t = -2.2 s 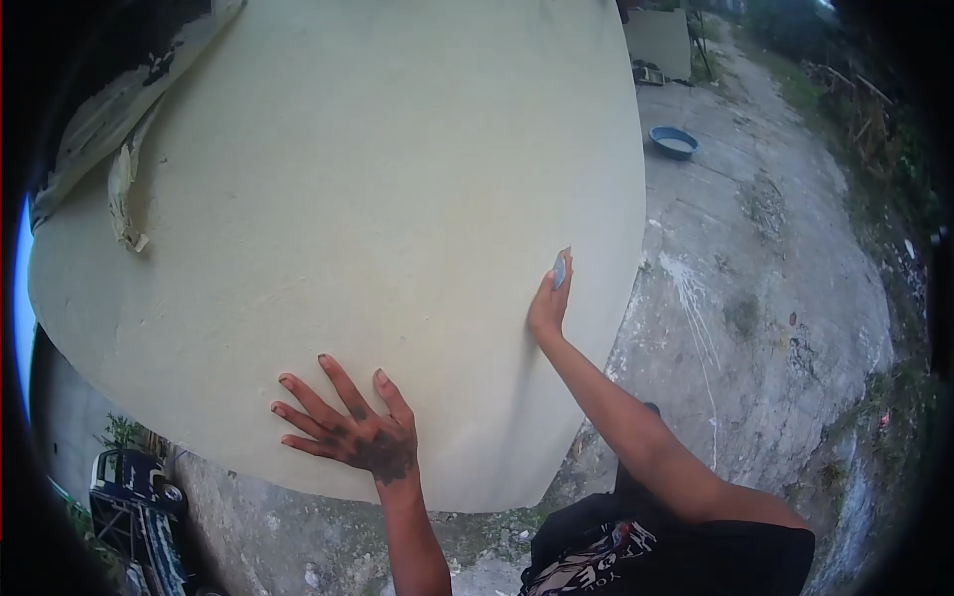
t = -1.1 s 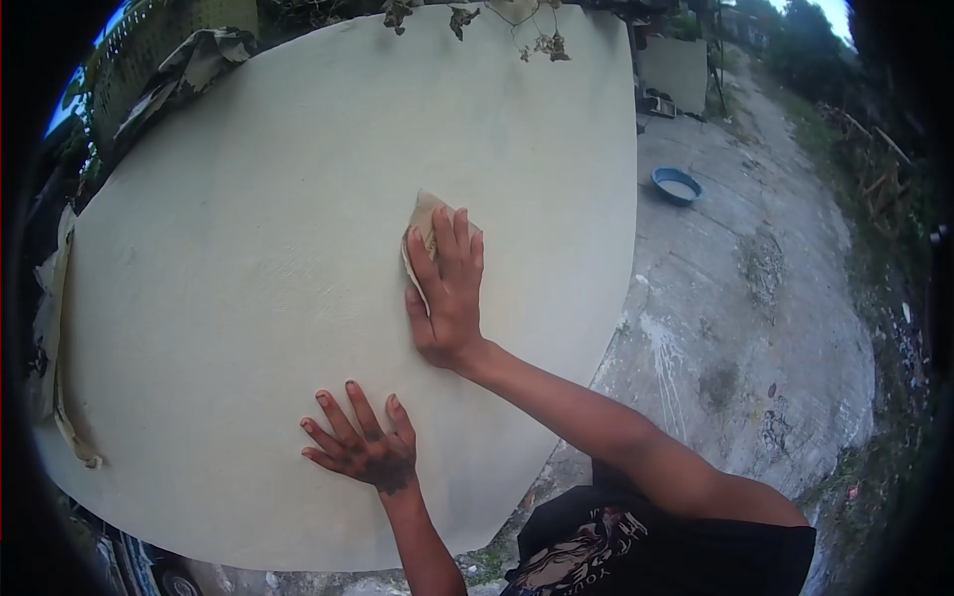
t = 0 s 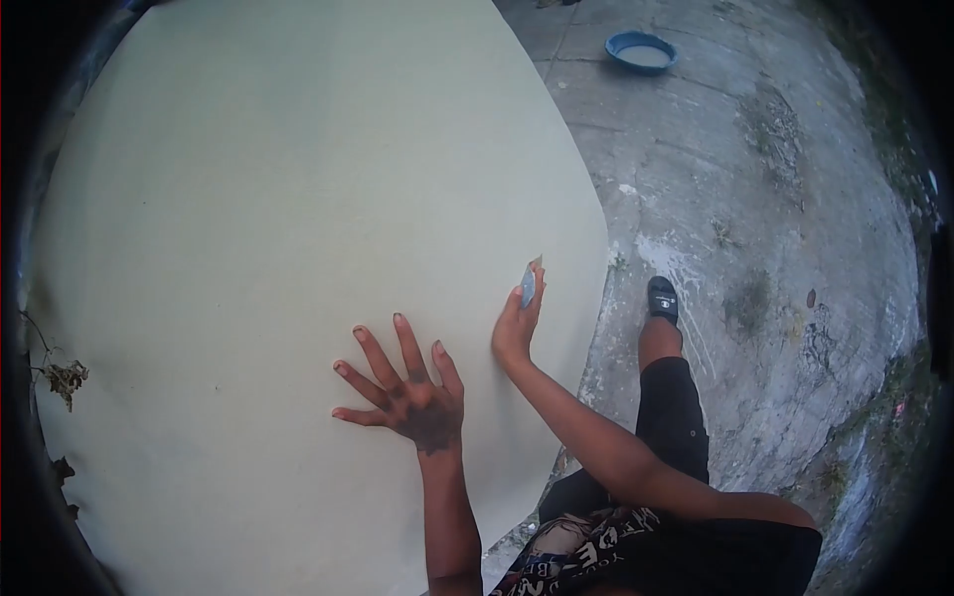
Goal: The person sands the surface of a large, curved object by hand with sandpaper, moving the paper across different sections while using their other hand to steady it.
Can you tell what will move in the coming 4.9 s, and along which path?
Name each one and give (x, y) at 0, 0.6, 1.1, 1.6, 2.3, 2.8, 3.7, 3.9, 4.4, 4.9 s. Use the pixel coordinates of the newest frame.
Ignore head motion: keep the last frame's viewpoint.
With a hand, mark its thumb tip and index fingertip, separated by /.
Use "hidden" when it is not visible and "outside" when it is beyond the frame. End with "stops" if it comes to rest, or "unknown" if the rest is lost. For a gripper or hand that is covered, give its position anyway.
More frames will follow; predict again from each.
folded tan sandpaper sheet: (529, 283) (235, 570) (192, 370) (547, 108) (124, 469) (180, 386) (317, 409) (175, 437) (262, 594) (265, 571)
left hand: (424, 351)/(383, 327) (281, 579)/(253, 592) (266, 521)/(221, 533) (349, 355)/(281, 350) (294, 576)/(263, 592) (286, 567)/(248, 581) (287, 541)/(240, 558) (294, 592)/outside outside (292, 592)/outside
right hand: (515, 284)/(532, 260) (270, 580)/(235, 592) (224, 401)/(166, 396) (535, 111)/(553, 100) (168, 487)/(113, 485) (221, 423)/(170, 398) (327, 422)/(293, 397) (205, 455)/(157, 426) (290, 591)/outside (290, 568)/outside

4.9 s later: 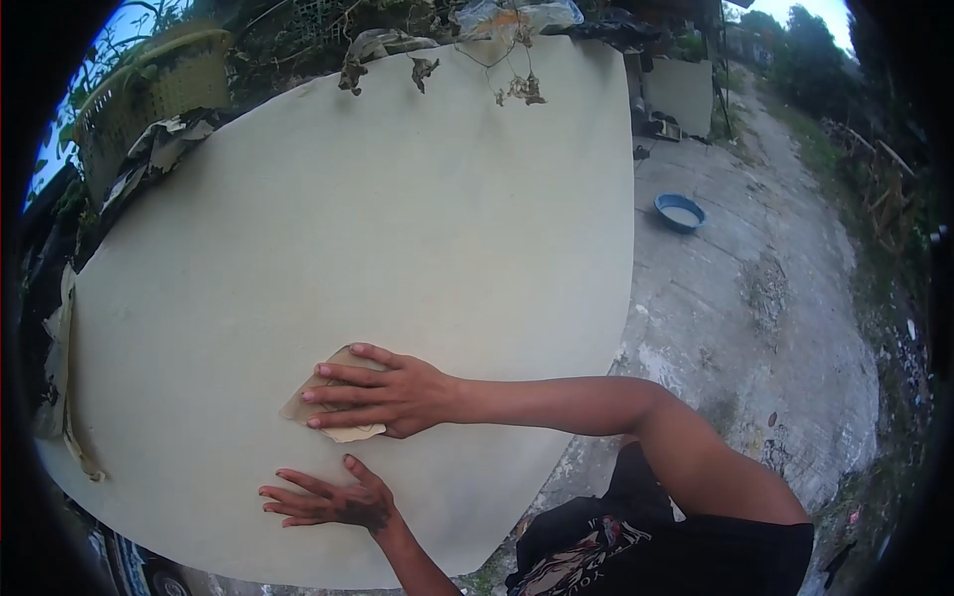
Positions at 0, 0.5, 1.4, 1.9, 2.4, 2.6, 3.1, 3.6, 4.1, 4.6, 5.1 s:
folded tan sandpaper sheet: (338, 395) (599, 238) (600, 192) (350, 245) (358, 465) (278, 325) (457, 191) (616, 241) (557, 256) (344, 397) (558, 282)
left hand: (343, 442)/(277, 454) (528, 295)/(526, 255) (534, 285)/(522, 248) (365, 447)/(311, 445) (346, 502)/(299, 514) (302, 481)/(246, 493) (382, 361)/(312, 355) (548, 265)/(544, 226) (440, 335)/(422, 298) (343, 491)/(296, 494) (360, 412)/(295, 419)
right hand: (359, 414)/(308, 420) (588, 236)/(603, 219) (590, 204)/(601, 188) (342, 313)/(312, 255) (384, 462)/(334, 486) (310, 381)/(247, 364) (439, 246)/(435, 194) (611, 238)/(617, 239) (542, 270)/(562, 239) (357, 417)/(316, 401) (550, 289)/(568, 269)

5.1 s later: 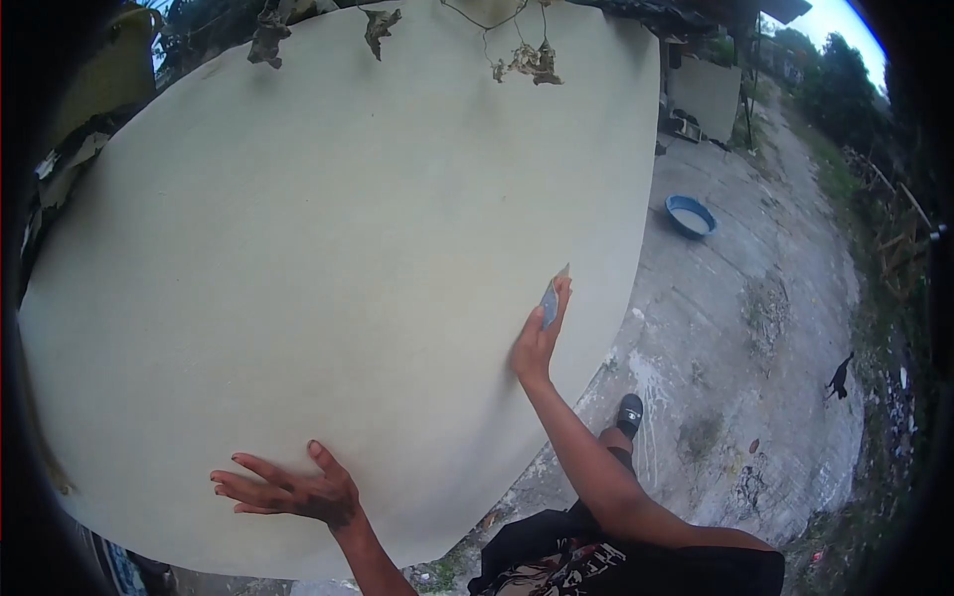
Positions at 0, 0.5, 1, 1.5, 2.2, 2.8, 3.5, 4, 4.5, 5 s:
folded tan sandpaper sheet: (552, 298) (558, 234) (425, 271) (259, 365) (602, 217) (424, 189) (413, 369) (368, 399) (116, 506) (390, 446)
left hand: (306, 442)/(234, 452) (470, 315)/(434, 277) (278, 466)/(212, 468) (256, 499)/(200, 511) (358, 355)/(265, 354) (242, 499)/(181, 506) (260, 519)/(210, 527) (275, 525)/(224, 523) (236, 560)/(201, 552) (180, 547)/(142, 539)
right hand: (541, 306)/(565, 283) (550, 259)/(558, 223) (409, 320)/(396, 266) (271, 399)/(218, 381) (587, 225)/(604, 207) (395, 244)/(410, 169) (404, 389)/(398, 352) (362, 421)/(365, 377) (149, 517)/(110, 510) (369, 454)/(401, 419)

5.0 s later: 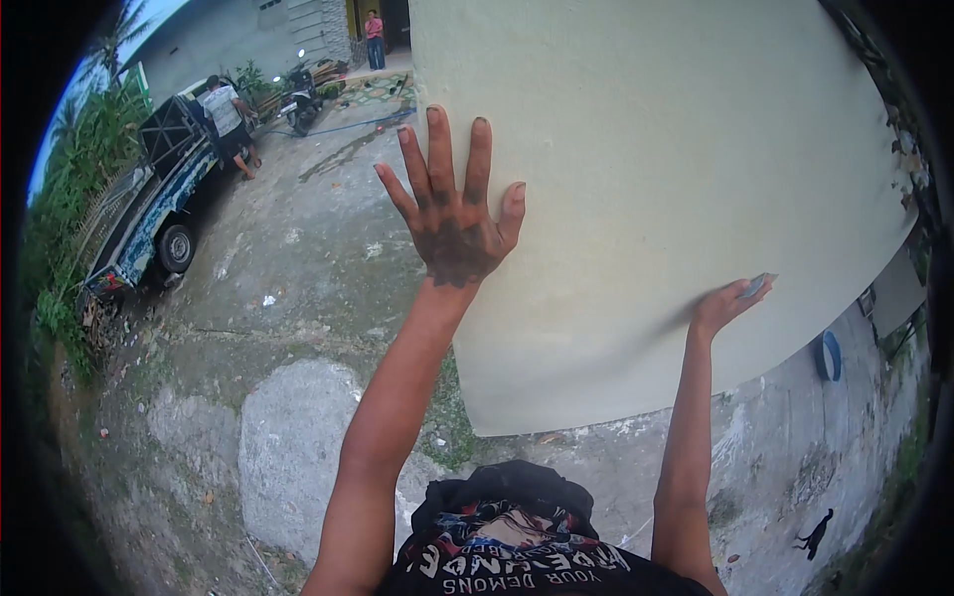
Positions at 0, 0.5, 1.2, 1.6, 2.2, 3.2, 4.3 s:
folded tan sandpaper sheet: (756, 286) (624, 278) outside (489, 221) (746, 320) (467, 151) (835, 154)
left hand: (515, 184)/(478, 120) (569, 228)/(561, 172) (517, 313)/(532, 286) (446, 245)/(407, 197) (636, 231)/(639, 177) (475, 291)/(439, 242) (674, 244)/(655, 195)
right hand: (748, 279)/(770, 277) (615, 295)/(604, 265) (538, 39)/outside (503, 249)/(450, 217) (744, 313)/(759, 310) (481, 193)/(425, 142) (812, 168)/(840, 144)

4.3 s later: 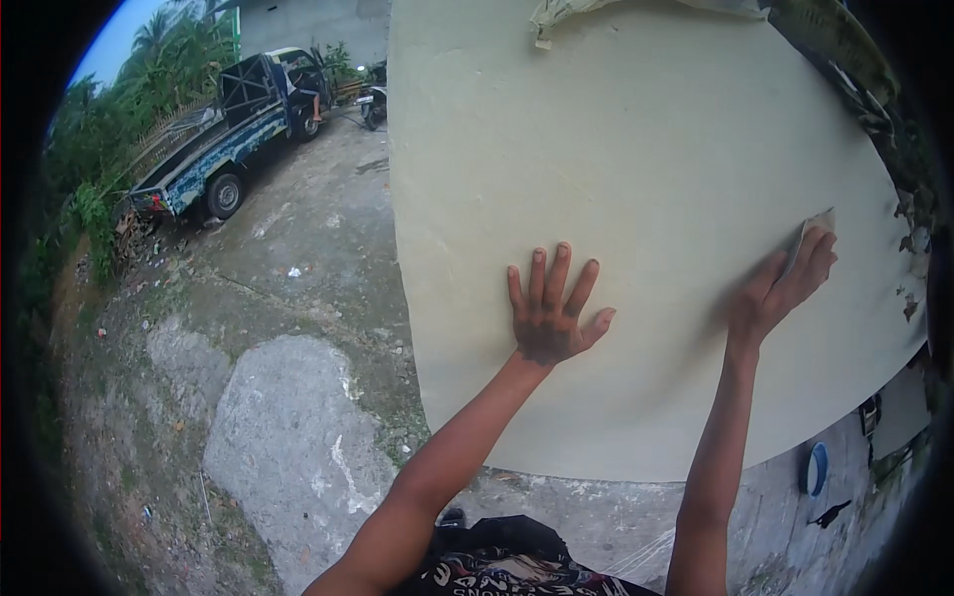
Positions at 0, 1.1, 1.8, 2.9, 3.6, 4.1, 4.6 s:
folded tan sandpaper sheet: (808, 241) (880, 329) (810, 350) (857, 335) (789, 376) (638, 242) (848, 302)
left hand: (608, 310)/(587, 260) (790, 359)/(811, 319) (701, 320)/(720, 279) (737, 325)/(741, 288) (689, 341)/(705, 299) (562, 315)/(524, 269) (766, 324)/(798, 287)
right hand: (778, 255)/(816, 231) (865, 330)/(886, 322) (793, 348)/(821, 348) (836, 341)/(859, 326) (771, 377)/(795, 370) (633, 279)/(622, 234) (823, 315)/(850, 291)

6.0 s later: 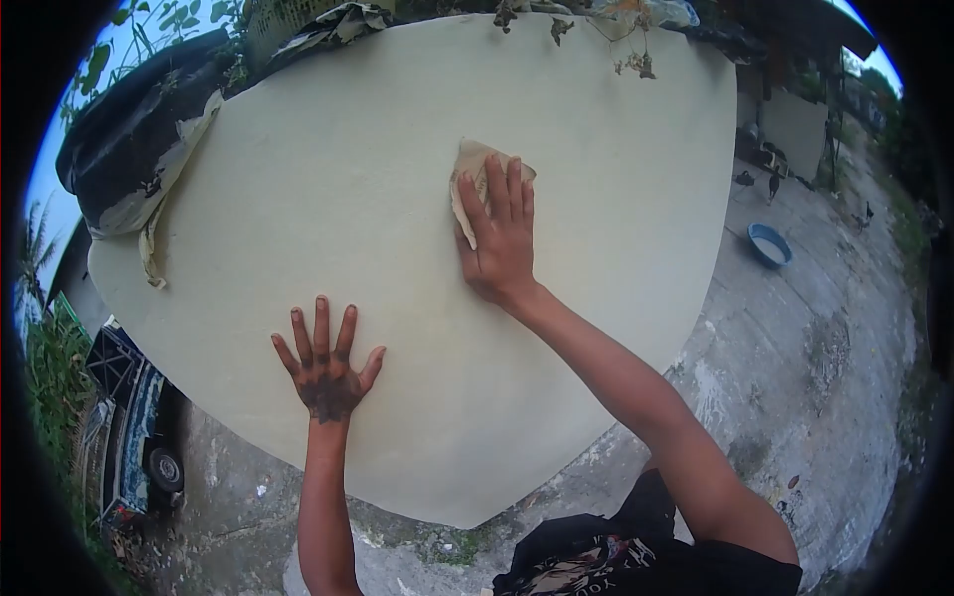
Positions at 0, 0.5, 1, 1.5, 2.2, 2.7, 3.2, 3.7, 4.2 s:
folded tan sandpaper sheet: (486, 185) (567, 151) (413, 181) (447, 160) (613, 163) (647, 160) (604, 198) (317, 316) (375, 256)
left hand: (377, 344)/(349, 304) (367, 353)/(330, 322) (363, 352)/(325, 322) (356, 379)/(322, 354) (447, 248)/(423, 200) (507, 214)/(485, 166) (419, 315)/(377, 280) (346, 392)/(296, 379) (351, 402)/(305, 390)
right hand: (467, 231)/(465, 179) (525, 189)/(542, 141) (405, 233)/(387, 176) (444, 216)/(417, 173) (589, 192)/(605, 158) (621, 191)/(638, 160) (583, 218)/(592, 184) (340, 345)/(292, 340) (381, 296)/(338, 275)

